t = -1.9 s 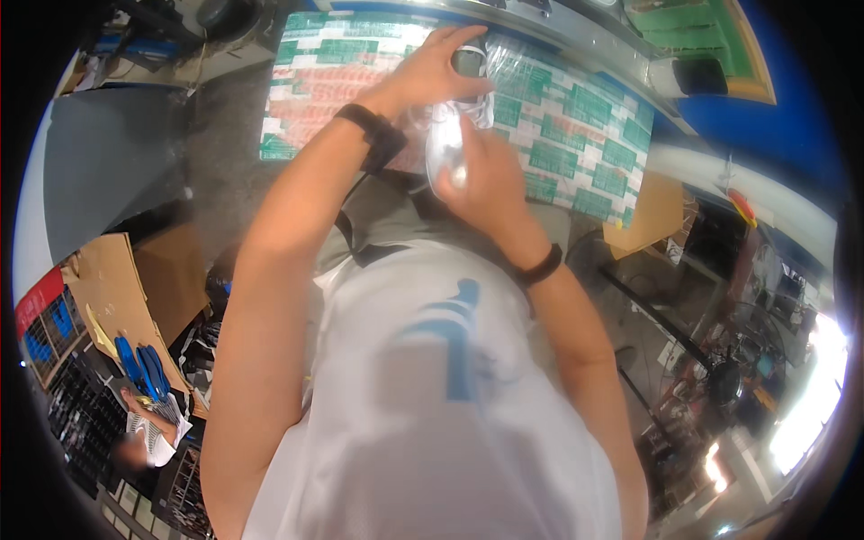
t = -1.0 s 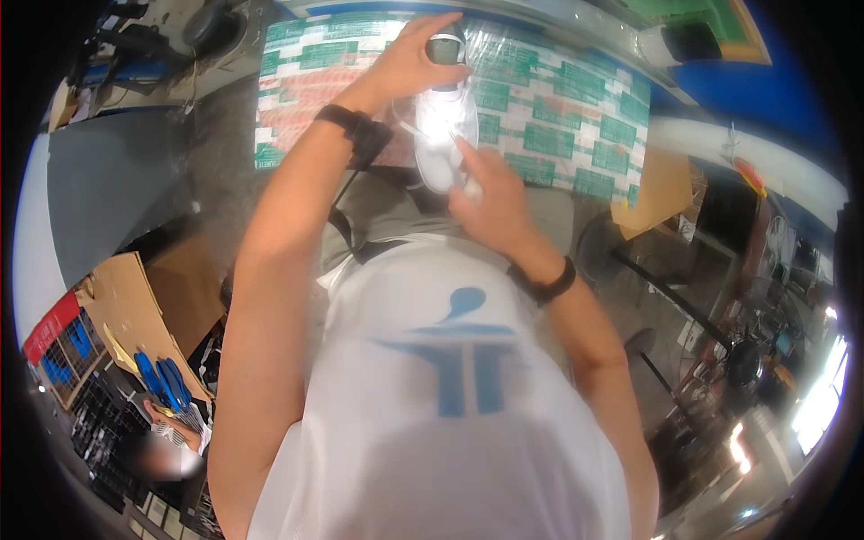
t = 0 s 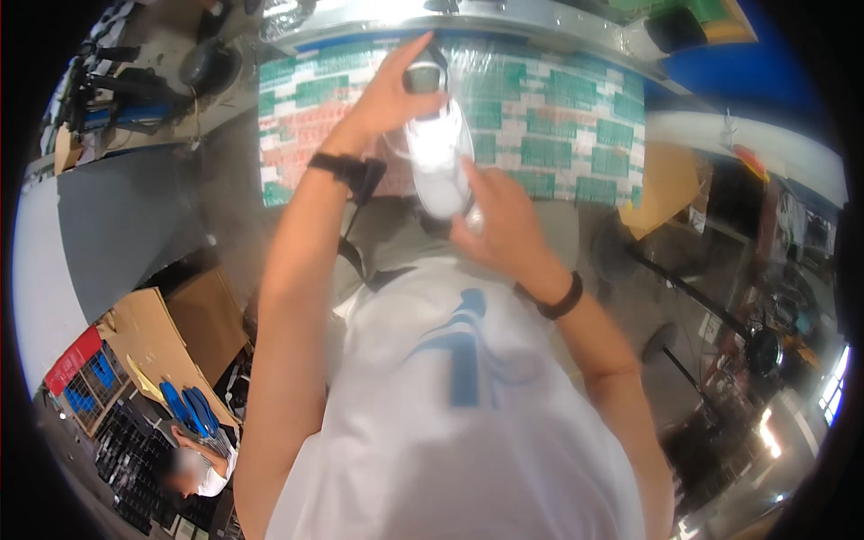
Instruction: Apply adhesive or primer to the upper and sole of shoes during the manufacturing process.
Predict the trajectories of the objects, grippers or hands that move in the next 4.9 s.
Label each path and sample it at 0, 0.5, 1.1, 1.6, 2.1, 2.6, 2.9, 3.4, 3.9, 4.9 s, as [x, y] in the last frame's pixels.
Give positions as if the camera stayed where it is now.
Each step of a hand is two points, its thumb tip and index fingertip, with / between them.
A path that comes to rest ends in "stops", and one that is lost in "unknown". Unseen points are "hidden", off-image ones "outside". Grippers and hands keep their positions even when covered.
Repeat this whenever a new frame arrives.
white sneaker with green insole: [437, 138] [394, 121] outside outside outside outside hidden hidden hidden hidden
white sneaker with green insole: hidden outside outside outside [480, 72] [440, 151] [428, 155] [417, 144] [428, 144] [430, 152]
small white-handled lace hook tool: [474, 216] [518, 138] [512, 143] [506, 144] [510, 127] [526, 146] [468, 211] [421, 195] [392, 253] [500, 262]
left hand: [442, 95]/[435, 33] [388, 108]/[355, 93] outside outside [494, 73]/[428, 29] [421, 106]/[409, 121] [430, 34]/[431, 52] [422, 112]/[429, 53] [418, 108]/[426, 47] [428, 114]/[425, 55]
right hand: [458, 214]/[473, 156] [503, 137]/[524, 100] [502, 139]/[526, 100] [496, 141]/[518, 103] [499, 128]/[520, 88] [513, 145]/[536, 112] [453, 217]/[463, 165] [412, 189]/[418, 134] [382, 259]/[376, 215] [486, 257]/[490, 203]

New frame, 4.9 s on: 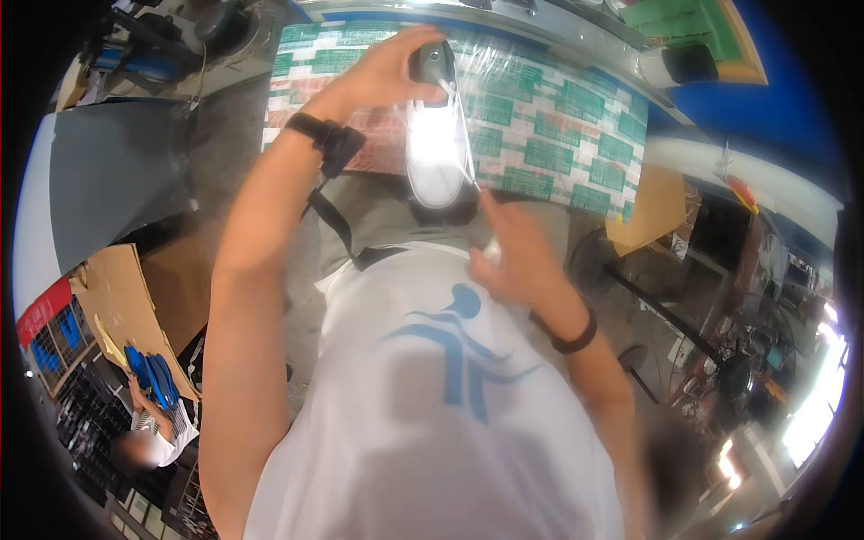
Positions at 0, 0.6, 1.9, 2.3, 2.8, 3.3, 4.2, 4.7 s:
white sneaker with green insole: [436, 128] [438, 129] [437, 122] [434, 125] [432, 130] [434, 129] [398, 121] outside
small white-handled lace hook tool: [491, 248] [481, 176] [434, 190] [435, 193] [469, 197] [462, 200] [529, 139] [525, 141]
left hand: [438, 92]/[446, 35] [439, 96]/[446, 37] [444, 92]/[450, 37] [440, 93]/[446, 36] [434, 93]/[442, 35] [434, 94]/[442, 35] [388, 124]/[373, 107] outside
right hand: [477, 242]/[489, 187] [462, 182]/[472, 132] [422, 187]/[427, 135] [423, 191]/[436, 140] [448, 196]/[459, 147] [450, 201]/[466, 149] [518, 134]/[545, 102] [517, 137]/[545, 104]

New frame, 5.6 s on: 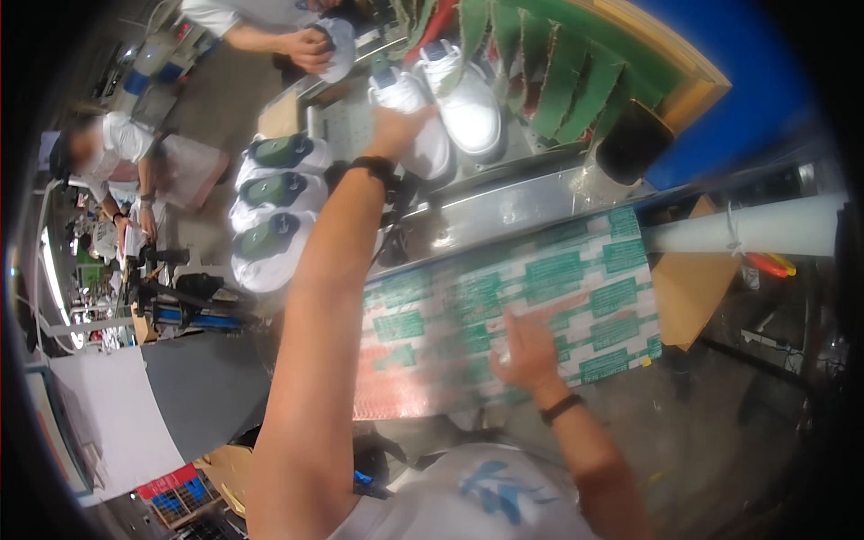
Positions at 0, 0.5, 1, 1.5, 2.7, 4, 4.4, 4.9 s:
white sneaker with green insole: [410, 124] [379, 180] [431, 366] [421, 379] [442, 366] stops
small white-handled lace hook tool: [502, 351] [505, 353] [520, 339] [440, 421] [487, 429] [485, 412] [463, 415] [464, 437]
left hand: [434, 114]/[399, 113] [363, 201]/[378, 191] [442, 380]/[404, 350] [411, 347]/[389, 302] [432, 319]/[393, 276] [429, 306]/[395, 273] stops
right hand: [498, 349]/[508, 307] [498, 348]/[511, 307] [501, 347]/[514, 307] [436, 413]/[415, 381] [481, 429]/[472, 389] [470, 421]/[462, 381] [455, 417]/[446, 377] [457, 437]/[441, 401]

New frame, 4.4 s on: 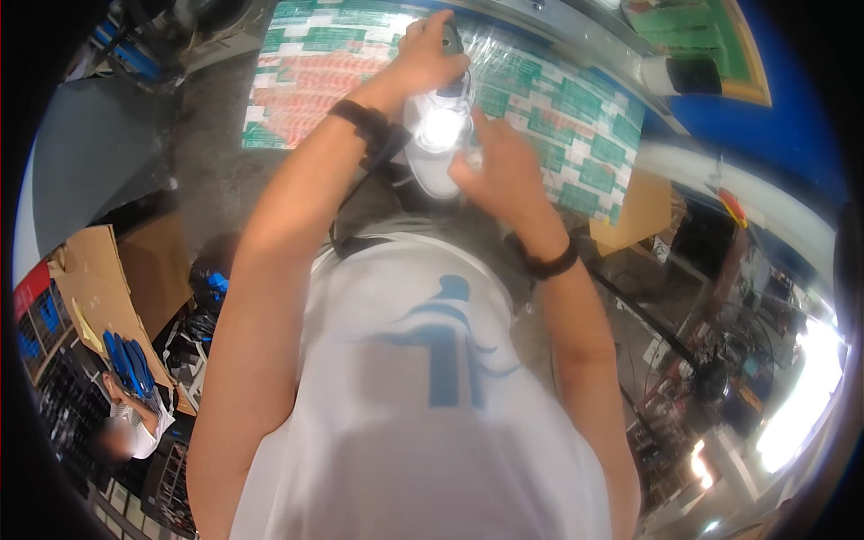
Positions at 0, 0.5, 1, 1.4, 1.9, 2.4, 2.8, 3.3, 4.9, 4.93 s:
white sneaker with green insole: [440, 119] [440, 116] [434, 119] [430, 115] [432, 115] [412, 111] [366, 70] [320, 17] stops
small white-handled lace hook tool: [473, 159] [462, 186] [454, 206] [432, 185] [454, 185] [437, 161] [427, 136] [522, 150] [504, 159] [489, 166]
left hand: [459, 59]/[443, 14] [457, 58]/[444, 12] [457, 60]/[447, 12] [459, 60]/[451, 11] [456, 60]/[448, 12] [398, 60]/[387, 45] [367, 73]/[343, 36] [465, 15]/outside [429, 115]/[406, 83] [425, 108]/[403, 78]
right hand: [461, 157]/[477, 108] [447, 187]/[461, 129] [435, 201]/[440, 149] [422, 178]/[436, 124] [444, 182]/[461, 132] [427, 165]/[449, 126] [422, 146]/[434, 104] [522, 143]/[537, 121] [493, 151]/[528, 118] [478, 154]/[514, 115]

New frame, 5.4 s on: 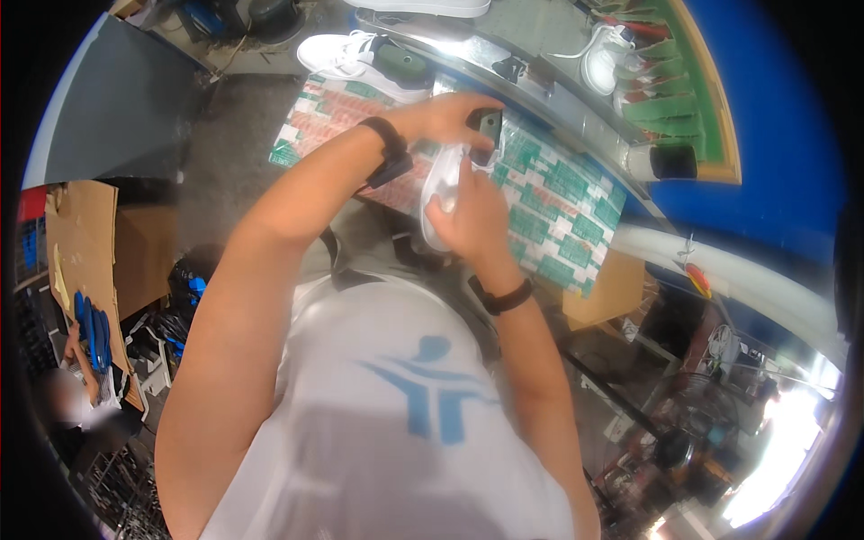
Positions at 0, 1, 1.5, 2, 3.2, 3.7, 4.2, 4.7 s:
white sneaker with green insole: [456, 173] [455, 177] [455, 177] [452, 177] [459, 178] [459, 177] [457, 182] [474, 174]
small white-handled lace hook tool: [447, 202] [484, 286] [485, 210] [495, 277] [444, 219] [452, 228] [467, 235] [514, 216]
left hand: [488, 147]/[500, 106] [487, 148]/[498, 105] [494, 154]/[502, 104] [490, 146]/[501, 101] [498, 157]/[503, 107] [499, 160]/[507, 109] [495, 156]/[505, 107] [499, 194]/[463, 123]
right hand: [436, 201]/[464, 158] [467, 287]/[478, 245] [473, 207]/[499, 165] [483, 277]/[502, 235] [429, 217]/[458, 179] [441, 225]/[466, 181] [459, 234]/[485, 194] [489, 222]/[519, 201]

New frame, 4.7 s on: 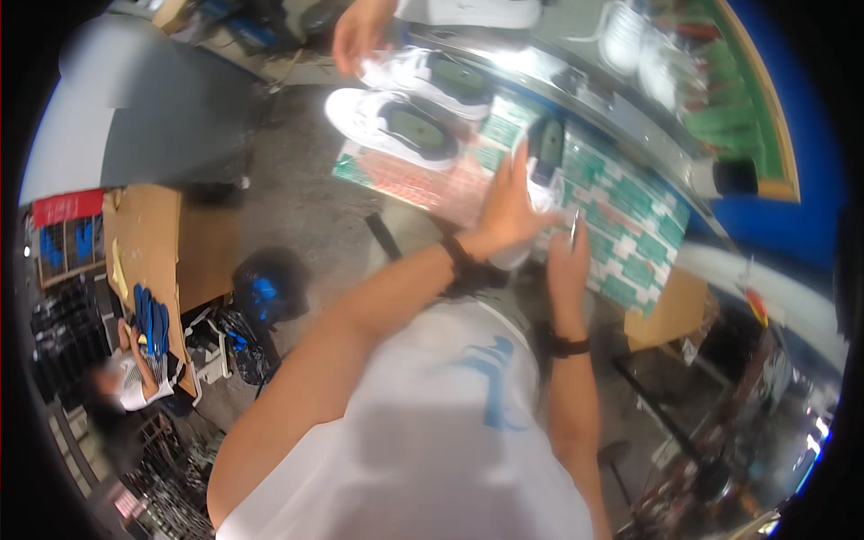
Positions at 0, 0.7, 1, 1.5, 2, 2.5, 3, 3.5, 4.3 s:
white sneaker with green insole: [532, 189] [496, 193] [506, 195] [479, 99] [474, 88] outside outside stops
white sneaker with green insole: [660, 67] [660, 67] [660, 67] [660, 67] [660, 67] [660, 67] [660, 67] [630, 42] [619, 150]
left hand: [557, 210]/[517, 137] [520, 208]/[505, 160] [511, 205]/[498, 160] [467, 122]/[484, 64] [467, 115]/[475, 61] outside outside [636, 56]/[605, 26] [595, 147]/[580, 109]
right hand: [548, 238]/[577, 216] [571, 213]/[604, 193] [577, 215]/[611, 195] [577, 217]/[610, 196] [576, 220]/[608, 198] [571, 225]/[605, 204] [562, 227]/[596, 203] [557, 221]/[587, 197] [567, 212]/[600, 191]

